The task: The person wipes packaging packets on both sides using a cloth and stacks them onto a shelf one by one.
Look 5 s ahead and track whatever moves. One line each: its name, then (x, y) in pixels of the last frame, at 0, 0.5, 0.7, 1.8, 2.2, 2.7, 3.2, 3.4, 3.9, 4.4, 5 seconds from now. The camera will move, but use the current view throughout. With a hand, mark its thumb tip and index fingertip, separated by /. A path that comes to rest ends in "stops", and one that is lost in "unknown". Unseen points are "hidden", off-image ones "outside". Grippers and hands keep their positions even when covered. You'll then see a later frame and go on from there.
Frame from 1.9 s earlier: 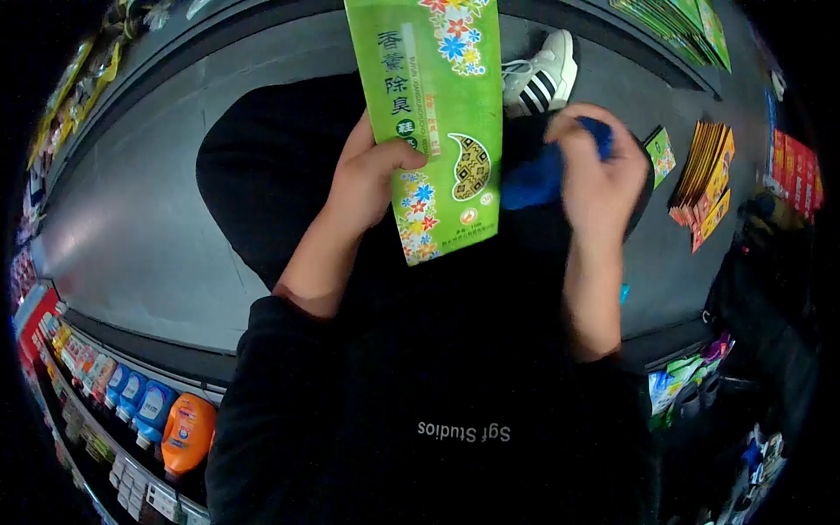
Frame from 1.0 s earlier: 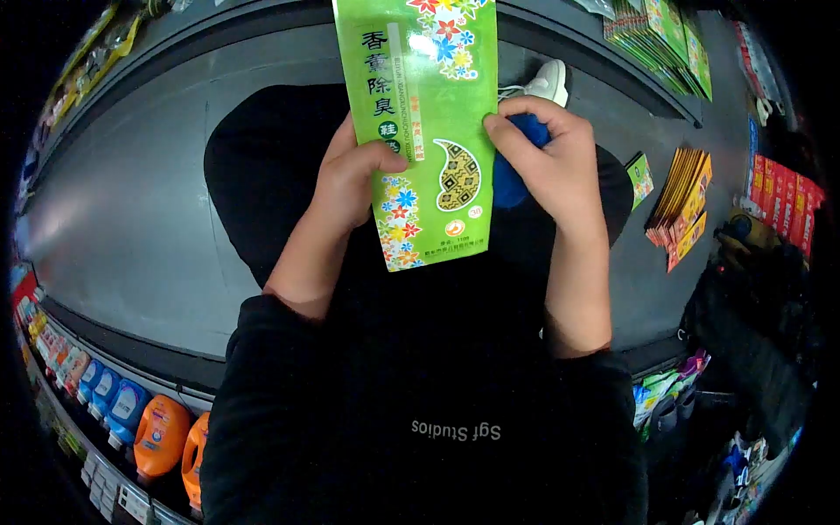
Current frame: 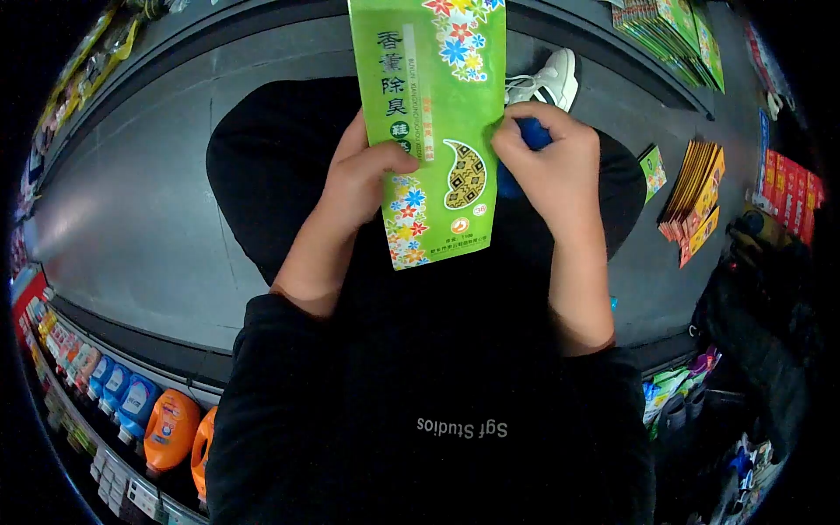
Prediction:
green floral insole packet: (433, 104) (432, 101) (430, 103) (433, 107) (433, 101) (434, 99) (445, 101) (444, 101) (449, 103) (460, 118) (490, 158)
blue cloth: (525, 144) (526, 137) (513, 141) (521, 144) (537, 161) (534, 130) (534, 128) (528, 129) (525, 177) (488, 108) (479, 103)
left hand: (407, 159)/(421, 102) (403, 165)/(434, 108) (404, 161)/(438, 108) (389, 160)/(431, 115) (384, 156)/(428, 110) (389, 146)/(430, 107) (433, 150)/(438, 100) (447, 147)/(442, 98) (451, 144)/(438, 87) (461, 160)/(445, 82) (467, 201)/(479, 109)
right hand: (501, 124)/(508, 119) (500, 123)/(506, 108) (492, 129)/(498, 115) (495, 132)/(501, 121) (532, 130)/(527, 125) (533, 80)/(534, 70) (519, 130)/(531, 93) (520, 135)/(531, 102) (523, 183)/(512, 155) (475, 138)/(475, 81) (483, 138)/(457, 94)

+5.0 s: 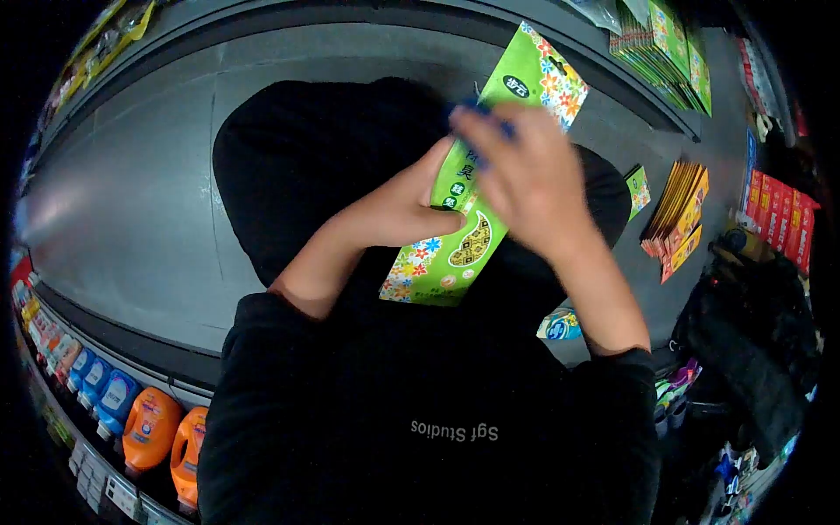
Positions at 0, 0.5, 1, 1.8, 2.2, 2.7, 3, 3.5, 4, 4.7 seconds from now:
green floral insole packet: (486, 181) (488, 178) (497, 181) (516, 175) (473, 189) (473, 212) (473, 210) (462, 216) (472, 225) (454, 225)
blue cloth: (483, 129) (516, 120) (457, 185) (646, 187) (555, 203) (479, 156) (497, 101) (554, 155) (532, 95) (497, 201)
left hand: (463, 221)/(477, 134) (461, 215)/(478, 139) (462, 212)/(473, 172) (471, 222)/(479, 179) (473, 186)/(461, 126) (478, 214)/(481, 165) (479, 214)/(481, 158) (462, 203)/(443, 98) (484, 197)/(476, 104) (457, 198)/(441, 101)
right hand: (483, 162)/(464, 118) (517, 153)/(502, 105) (463, 224)/(443, 184) (628, 168)/(654, 146) (523, 177)/(536, 144) (489, 166)/(470, 138) (482, 146)/(484, 84) (536, 180)/(542, 124) (515, 140)/(505, 80) (491, 218)/(484, 171)

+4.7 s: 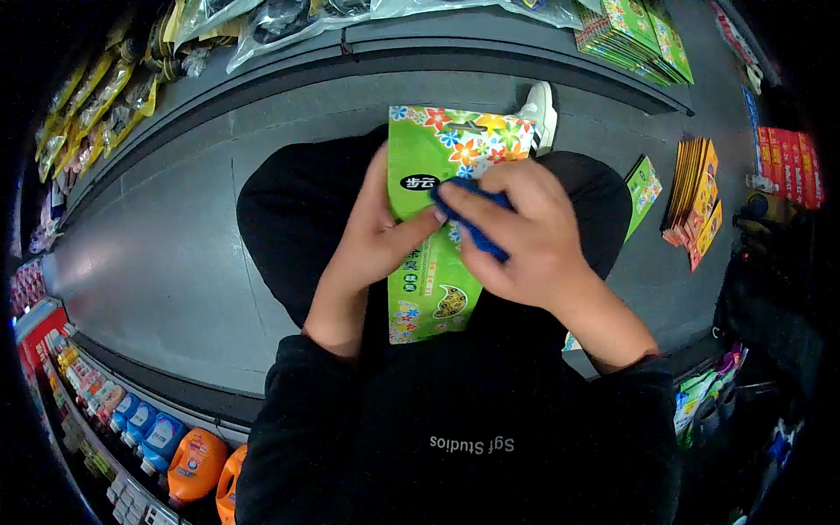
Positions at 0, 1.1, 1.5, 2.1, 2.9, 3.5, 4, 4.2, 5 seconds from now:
green floral insole packet: (444, 241) (450, 248) (454, 250) (449, 250) (437, 237) (440, 235) (476, 221) (471, 235) (464, 232)
blue cloth: (472, 213) (535, 155) (538, 145) (570, 135) (507, 205) (438, 215) (482, 156) (436, 243) (458, 269)
left hand: (441, 216)/(413, 132) (444, 215)/(408, 131) (455, 215)/(419, 128) (449, 217)/(409, 129) (438, 191)/(423, 144) (381, 183)/(422, 147) (406, 187)/(491, 195) (378, 192)/(467, 195) (419, 221)/(461, 206)
right hand: (473, 229)/(451, 189) (512, 165)/(520, 118) (520, 155)/(521, 117) (561, 141)/(556, 111) (493, 220)/(487, 179) (452, 241)/(422, 200) (477, 177)/(464, 132) (441, 277)/(419, 244) (468, 293)/(442, 258)

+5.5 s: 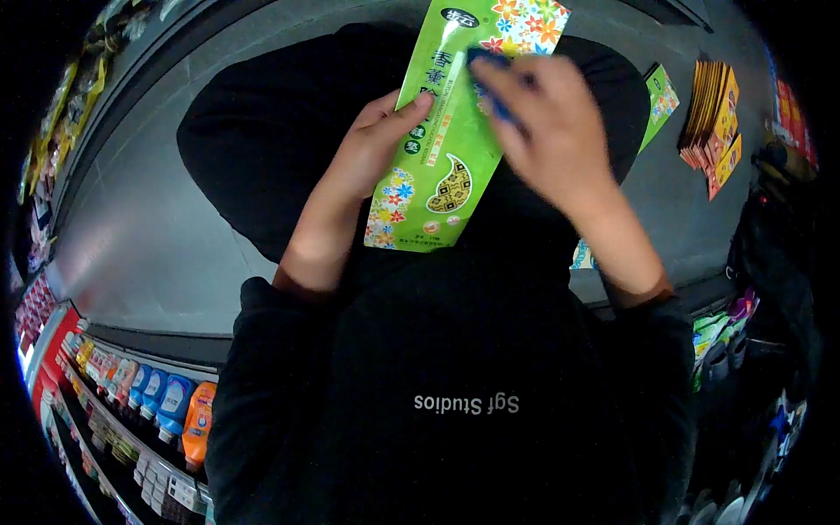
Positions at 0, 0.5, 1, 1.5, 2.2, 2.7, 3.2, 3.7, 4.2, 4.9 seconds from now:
green floral insole packet: (451, 113) (447, 116) (450, 117) (433, 90) (422, 60) (398, 45) (389, 26) (372, 29) (263, 22) (295, 25)
blue cloth: (499, 84) (478, 118) (519, 72) (488, 148) (443, 98) (428, 185) (370, 156) (485, 189) (496, 127) (553, 69)
left hand: (424, 96)/(449, 100) (415, 91)/(437, 96) (416, 94)/(438, 94) (388, 69)/(415, 67) (376, 46)/(400, 46) (355, 39)/(381, 36) (337, 24)/(373, 19) (275, 13)/outside (356, 47)/(349, 23) (376, 78)/(381, 48)
right hand: (502, 110)/(485, 70) (480, 150)/(472, 115) (522, 98)/(505, 57) (491, 169)/(466, 140) (459, 127)/(429, 89) (459, 198)/(409, 175) (403, 179)/(380, 158) (478, 143)/(470, 122) (460, 131)/(485, 85) (545, 75)/(552, 27)

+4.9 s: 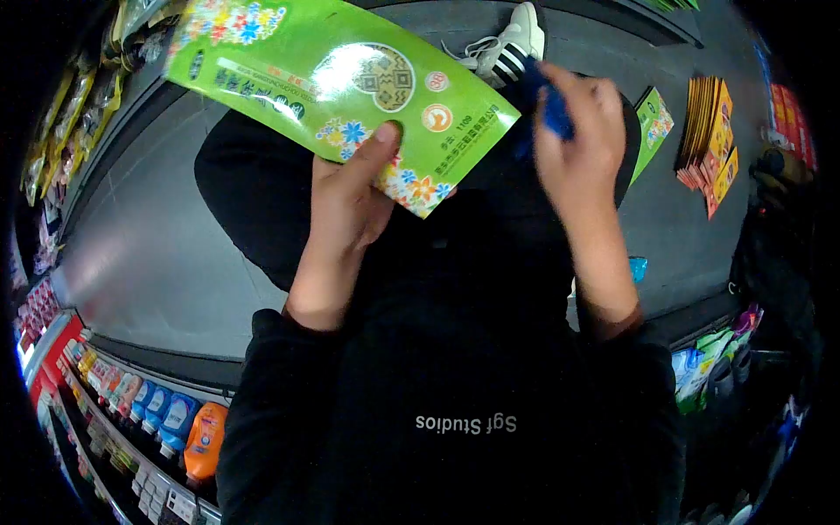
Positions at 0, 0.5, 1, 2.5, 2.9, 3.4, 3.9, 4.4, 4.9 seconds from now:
green floral insole packet: (312, 68) (290, 70) (302, 79) (362, 36) (308, 58) (360, 70) (355, 81) (377, 102) (423, 126)
blue cloth: (545, 108) (481, 193) (491, 208) (491, 167) (412, 236) (578, 76) (565, 82) (609, 88) outside
left hand: (385, 122)/(389, 91) (383, 137)/(370, 99) (387, 139)/(378, 106) (384, 122)/(325, 73) (269, 94)/(357, 41) (272, 102)/(414, 50) (260, 115)/(407, 60) (276, 163)/(422, 75) (320, 213)/(456, 107)
right hand: (539, 113)/(543, 67) (465, 184)/(461, 161) (471, 178)/(467, 160) (447, 162)/(437, 118) (389, 234)/(374, 152) (631, 76)/(627, 1) (620, 76)/(610, 34) (651, 83)/(641, 26) unknown

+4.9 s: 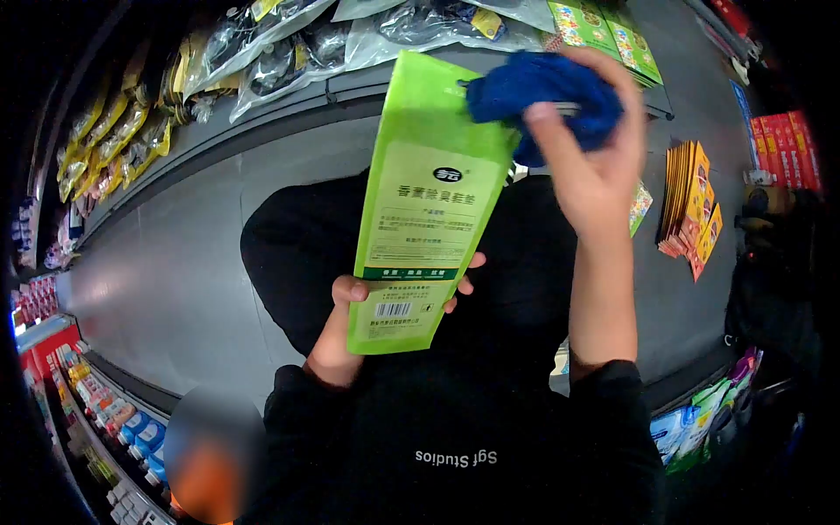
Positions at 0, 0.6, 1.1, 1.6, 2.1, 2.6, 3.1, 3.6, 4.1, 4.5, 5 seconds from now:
green floral insole packet: (425, 236) (415, 248) (445, 263) (430, 218) (591, 122) (609, 27) (580, 25) stops
blue cloth: (549, 100) (602, 108) (526, 136) (596, 225) (625, 274) (637, 119) (625, 75) (625, 55) (632, 294) (611, 275) (634, 280)
green floral insole packet: (639, 207) (639, 207) (639, 207) (639, 207) (639, 207) (639, 207) (639, 207) (639, 207) (639, 207) (614, 229) (632, 235)
left hand: (355, 291)/(450, 220) (337, 307)/(431, 240) (385, 320)/(451, 257) (393, 266)/(446, 215) (596, 136)/(557, 93) (604, 71)/(582, 50) (567, 32)/(547, 19) (567, 34)/(543, 17) (589, 164)/(588, 162) (601, 237)/(592, 230) (616, 229)/(605, 218)
right hand: (529, 106)/(574, 47) (586, 105)/(605, 52) (513, 150)/(499, 107) (577, 208)/(570, 186) (604, 254)/(617, 226) (649, 87)/(640, 86) (611, 46)/(620, 57) (610, 49)/(622, 61) (636, 273)/(631, 271) (617, 258)/(616, 254) (639, 258)/(635, 254)

